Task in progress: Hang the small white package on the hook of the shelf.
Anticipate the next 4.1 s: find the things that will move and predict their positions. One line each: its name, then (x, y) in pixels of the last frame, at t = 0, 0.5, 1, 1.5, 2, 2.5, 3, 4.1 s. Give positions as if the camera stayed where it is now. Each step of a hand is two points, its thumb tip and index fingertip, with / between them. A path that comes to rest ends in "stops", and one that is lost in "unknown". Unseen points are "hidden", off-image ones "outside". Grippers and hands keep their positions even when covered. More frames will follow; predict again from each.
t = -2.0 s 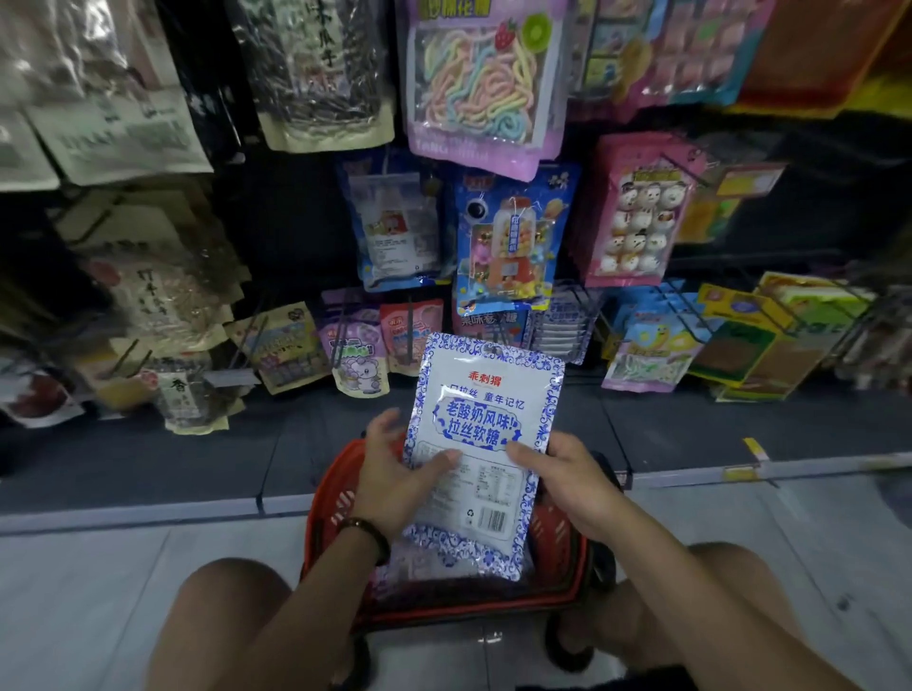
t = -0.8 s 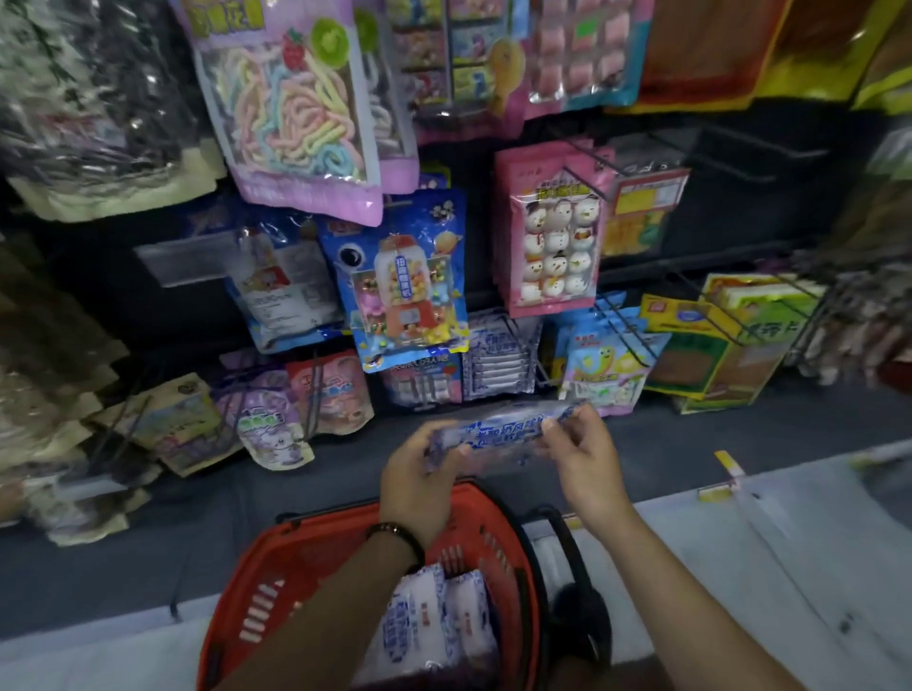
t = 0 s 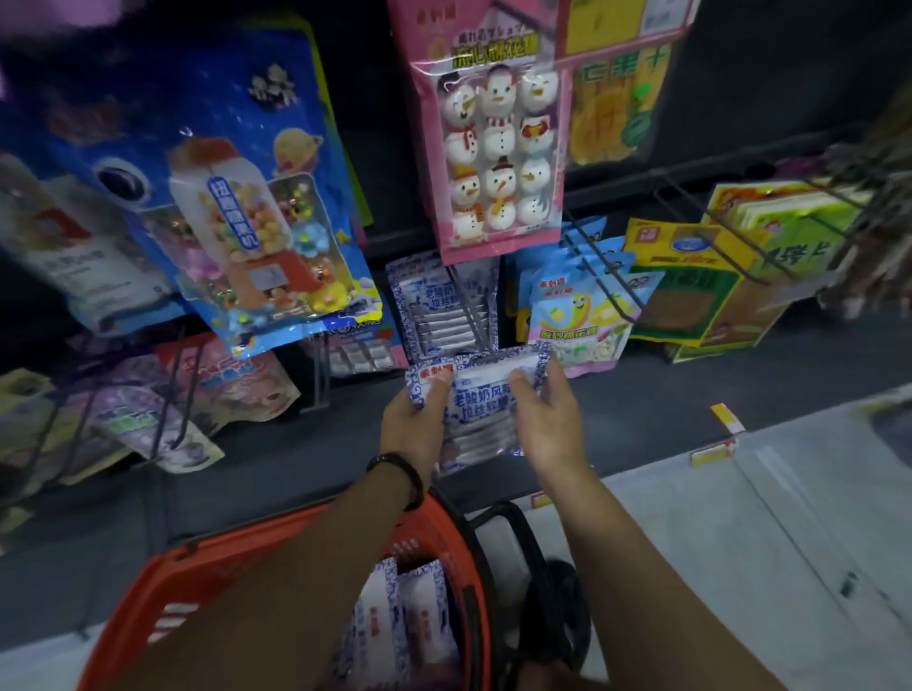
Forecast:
white and blue candy package: (480, 407) (478, 378) (463, 341) stops
white and blue candy package: (370, 634) (370, 634) (370, 634) (370, 634) (345, 640) (336, 633) (338, 609) (295, 561)
left hand: (449, 370)/(450, 391) (450, 345)/(443, 364) (430, 310)/(410, 337) (391, 491)/(390, 487) (237, 689)/(250, 671) (243, 669)/(251, 650) (213, 687)/(217, 592) outside/(178, 648)
right hand: (516, 366)/(553, 352) (485, 385)/(522, 358) (444, 429)/(453, 428) (403, 509)/(419, 521) (369, 645)/(385, 648) (342, 669)/(353, 671) (319, 642)/(301, 630) (212, 690)/(223, 638)

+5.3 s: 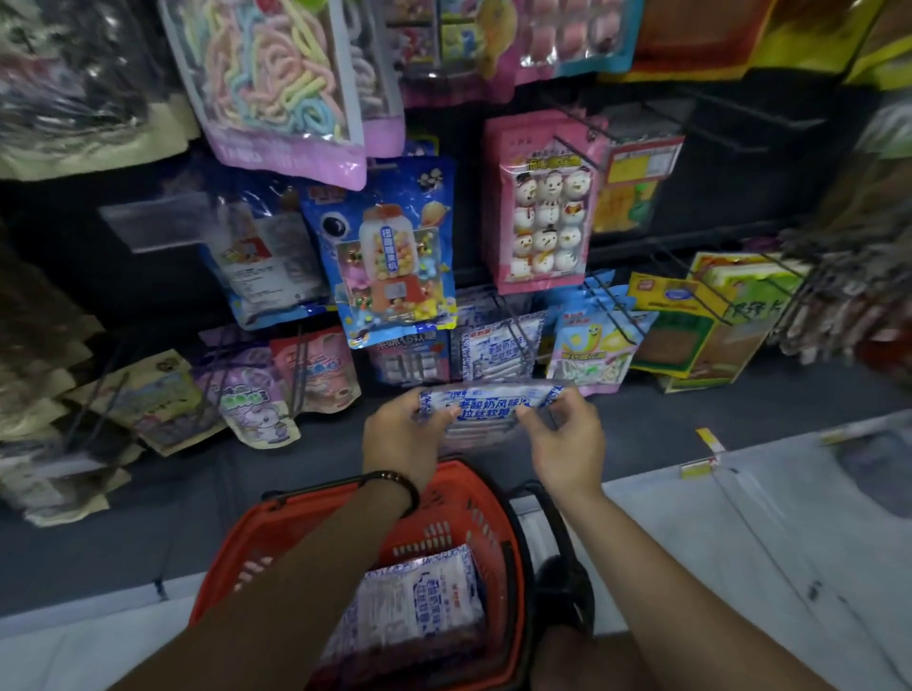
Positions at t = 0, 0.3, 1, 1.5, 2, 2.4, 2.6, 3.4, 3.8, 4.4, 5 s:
white and blue candy package: (487, 410) (516, 404) (526, 400) (514, 374) (499, 365) (505, 359) stops
white and blue candy package: (409, 610) (409, 610) (409, 610) (409, 610) (409, 610) (409, 610) (409, 610) (377, 602) (369, 581) (363, 547) (359, 496)
left hand: (453, 402)/(428, 432) (492, 413)/(494, 411) (498, 374)/(493, 390) (493, 346)/(475, 367) (475, 366)/(460, 394) (388, 530)/(393, 531) (335, 591)/(338, 593) (334, 586)/(332, 581) (336, 592)/(332, 540) (317, 543)/(325, 519) (386, 540)/(358, 488)
right hand: (517, 403)/(548, 419) (539, 397)/(553, 394) (532, 397)/(573, 371) (507, 404)/(523, 392) (483, 440)/(491, 456) (439, 533)/(444, 543) (430, 588)/(442, 595) (421, 593)/(429, 595) (400, 546)/(411, 547) (398, 512)/(402, 498) (368, 550)/(354, 517)

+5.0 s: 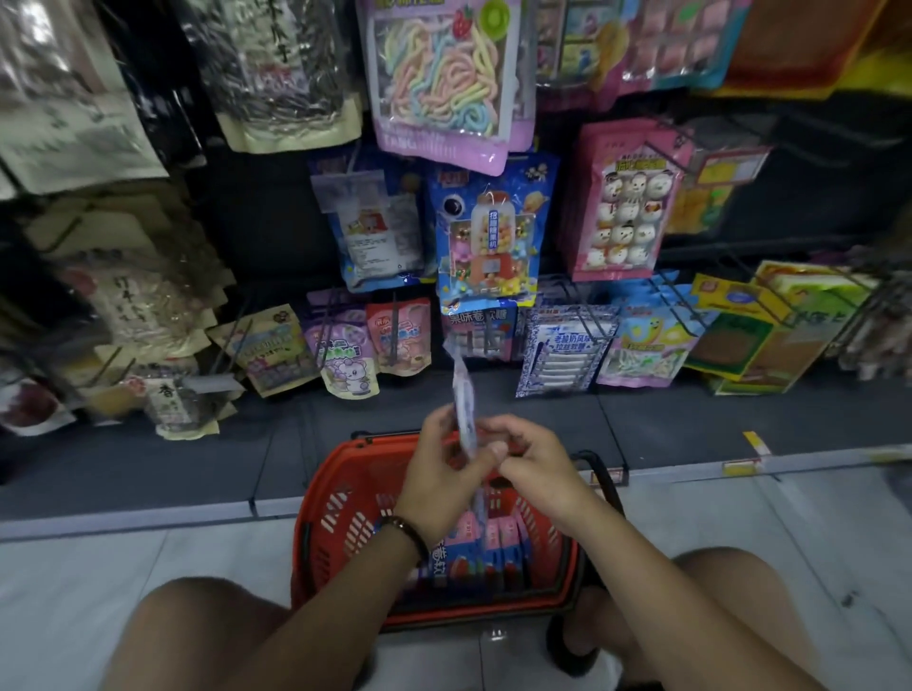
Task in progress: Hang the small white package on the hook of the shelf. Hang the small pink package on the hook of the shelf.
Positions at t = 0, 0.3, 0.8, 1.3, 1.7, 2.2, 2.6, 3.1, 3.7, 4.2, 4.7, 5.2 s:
white and blue candy package: (466, 420) (472, 440) (509, 404) (560, 377) (573, 390) (570, 372) (564, 363) (573, 355) stops
pink and blue candy package: (453, 556) (453, 556) (453, 556) (453, 556) (453, 556) (453, 556) (453, 556) (453, 556) (445, 562) (439, 552) (450, 522) (445, 469)
left hand: (499, 445)/(471, 410) (451, 421)/(456, 405) (503, 383)/(503, 374) (549, 374)/(539, 373) (569, 362)/(568, 370) (567, 348)/(558, 360) (565, 330)/(535, 354) (509, 433)/(510, 437) (419, 498)/(420, 495) (416, 500)/(411, 500) (403, 520)/(395, 470) (412, 461)/(407, 448)
right hand: (476, 458)/(468, 430) (510, 422)/(517, 405) (552, 385)/(571, 378) (594, 368)/(615, 378) (609, 358)/(613, 363) (594, 356)/(605, 358) (576, 373)/(580, 376) (517, 439)/(523, 448) (464, 561)/(473, 574) (439, 546)/(443, 556) (459, 499)/(450, 496) (484, 444)/(485, 430)

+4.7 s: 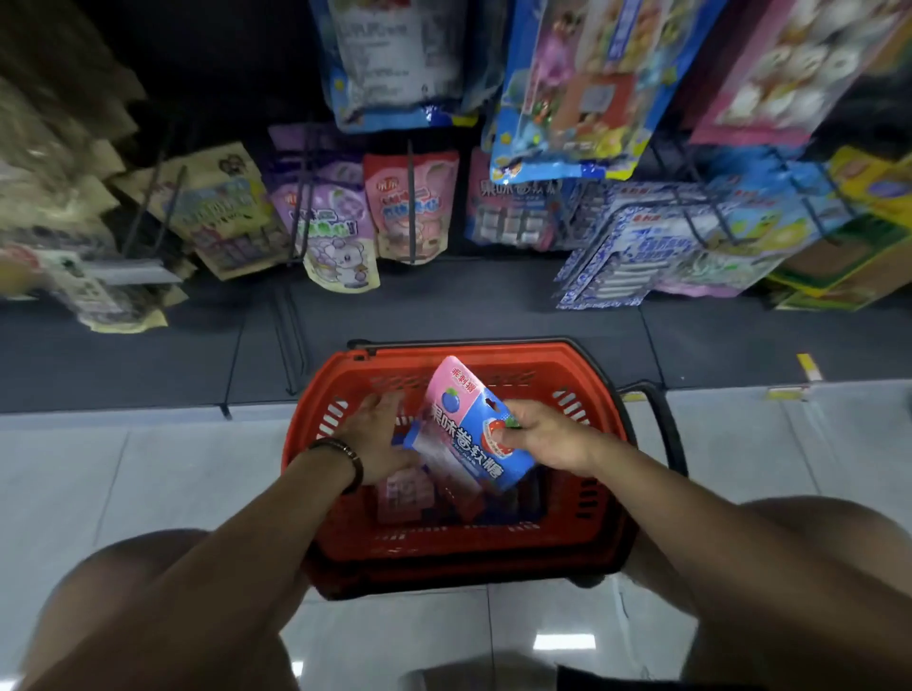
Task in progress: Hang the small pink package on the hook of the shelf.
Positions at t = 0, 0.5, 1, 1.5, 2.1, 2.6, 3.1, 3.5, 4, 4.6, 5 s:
pink and blue candy package: (463, 439) (473, 398) (528, 350) (502, 364) (526, 312) (534, 299) (538, 275) (534, 271) (531, 251) stops
pink and blue candy package: (442, 502) (442, 502) (442, 502) (442, 502) (442, 502) (442, 502) (442, 502) (442, 502) (442, 502) (442, 502) (441, 472)
left hand: (425, 464)/(410, 396) (459, 423)/(447, 398) (600, 468)/(488, 378) (495, 391)/(515, 364) (486, 320)/(499, 315) (514, 282)/(526, 285) (514, 249)/(532, 254) (508, 241)/(525, 255) (504, 217)/(495, 231) (412, 452)/(411, 452) (427, 421)/(417, 422)
right hand: (494, 439)/(482, 434) (574, 408)/(566, 378) (589, 407)/(589, 387) (573, 420)/(590, 363) (623, 303)/(616, 307) (610, 257)/(598, 266) (623, 222)/(603, 272) (606, 237)/(594, 254) (561, 285)/(563, 299) (494, 452)/(503, 461) (476, 475)/(489, 464)

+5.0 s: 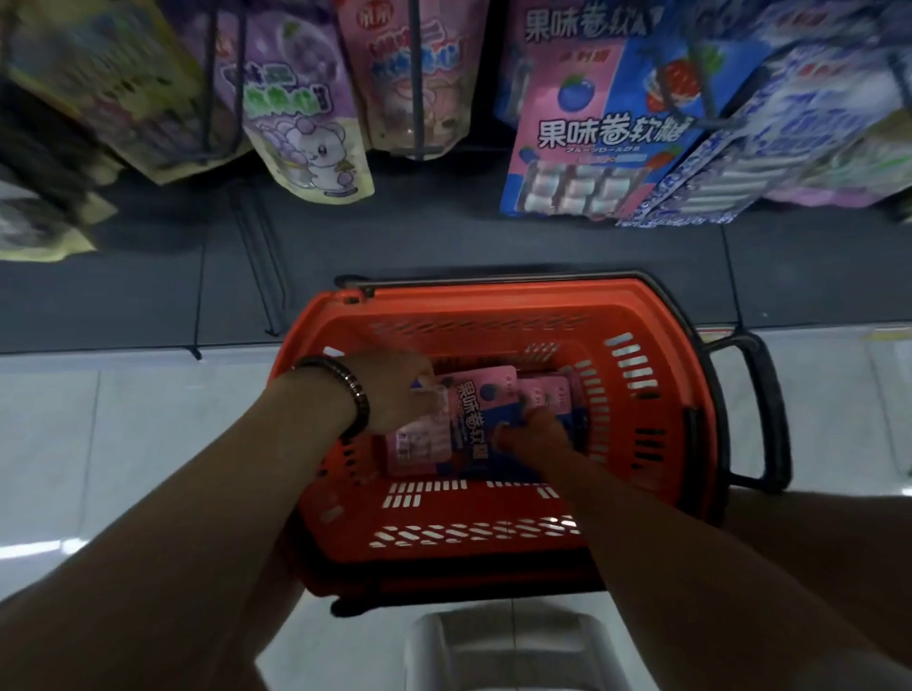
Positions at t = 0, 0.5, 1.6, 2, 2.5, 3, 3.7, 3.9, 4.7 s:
pink and blue candy package: (459, 423) (451, 417) (515, 380) (529, 333) (527, 375) (579, 320) (644, 217) (638, 204) (628, 148)
left hand: (445, 393)/(431, 389) (433, 383)/(410, 380) (467, 413)/(477, 385) (584, 483)/(537, 393) (483, 402)/(501, 392) (517, 329)/(536, 338) (608, 181)/(632, 180) (596, 161)/(634, 166) (587, 93)/(603, 107)
right hand: (502, 432)/(516, 417) (474, 427)/(476, 418) (632, 424)/(605, 401) (577, 430)/(564, 411) (623, 354)/(629, 328) (690, 326)/(686, 329) (749, 185)/(755, 196) (732, 158)/(700, 173) (727, 128)/(708, 158)

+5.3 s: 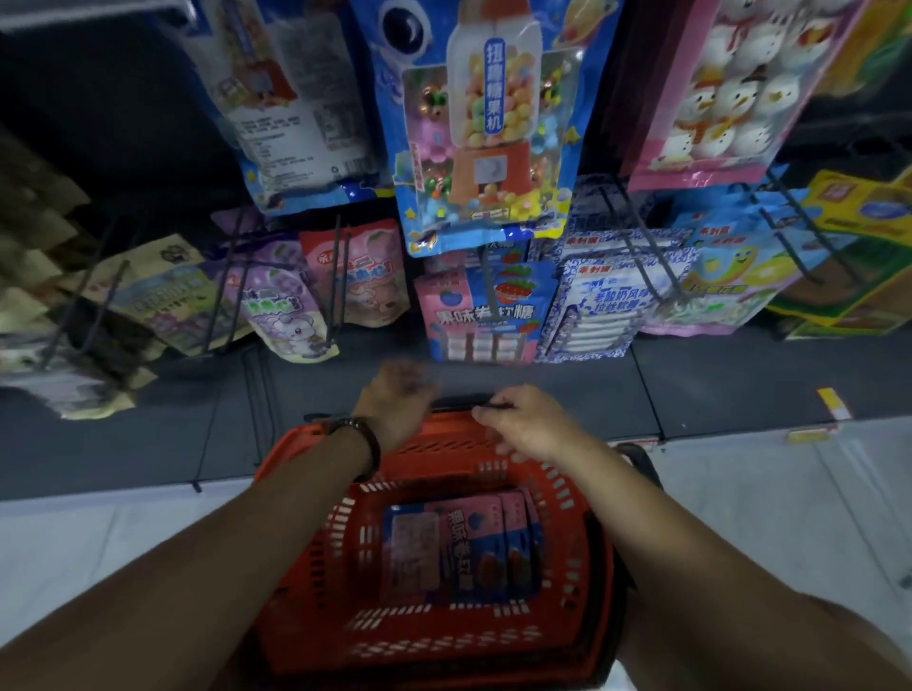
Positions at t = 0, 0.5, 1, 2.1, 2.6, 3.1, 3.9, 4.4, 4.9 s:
pink and blue candy package: (447, 549) (440, 547) (442, 546) (423, 457) (445, 428) (435, 405) (478, 366) (483, 364) (488, 346)
left hand: (440, 383)/(425, 384) (404, 527)/(397, 525) (397, 499)/(395, 488) (375, 480)/(382, 467) (394, 472)/(364, 460) (426, 440)/(441, 458) (428, 374)/(430, 382) (433, 376)/(440, 370) (443, 327)/(452, 326)
right hand: (469, 409)/(480, 420) (471, 566)/(483, 559) (483, 572)/(483, 575) (480, 454)/(488, 418) (477, 457)/(470, 443) (445, 492)/(438, 454) (541, 365)/(540, 351) (533, 348)/(527, 346) (545, 317)/(548, 339)

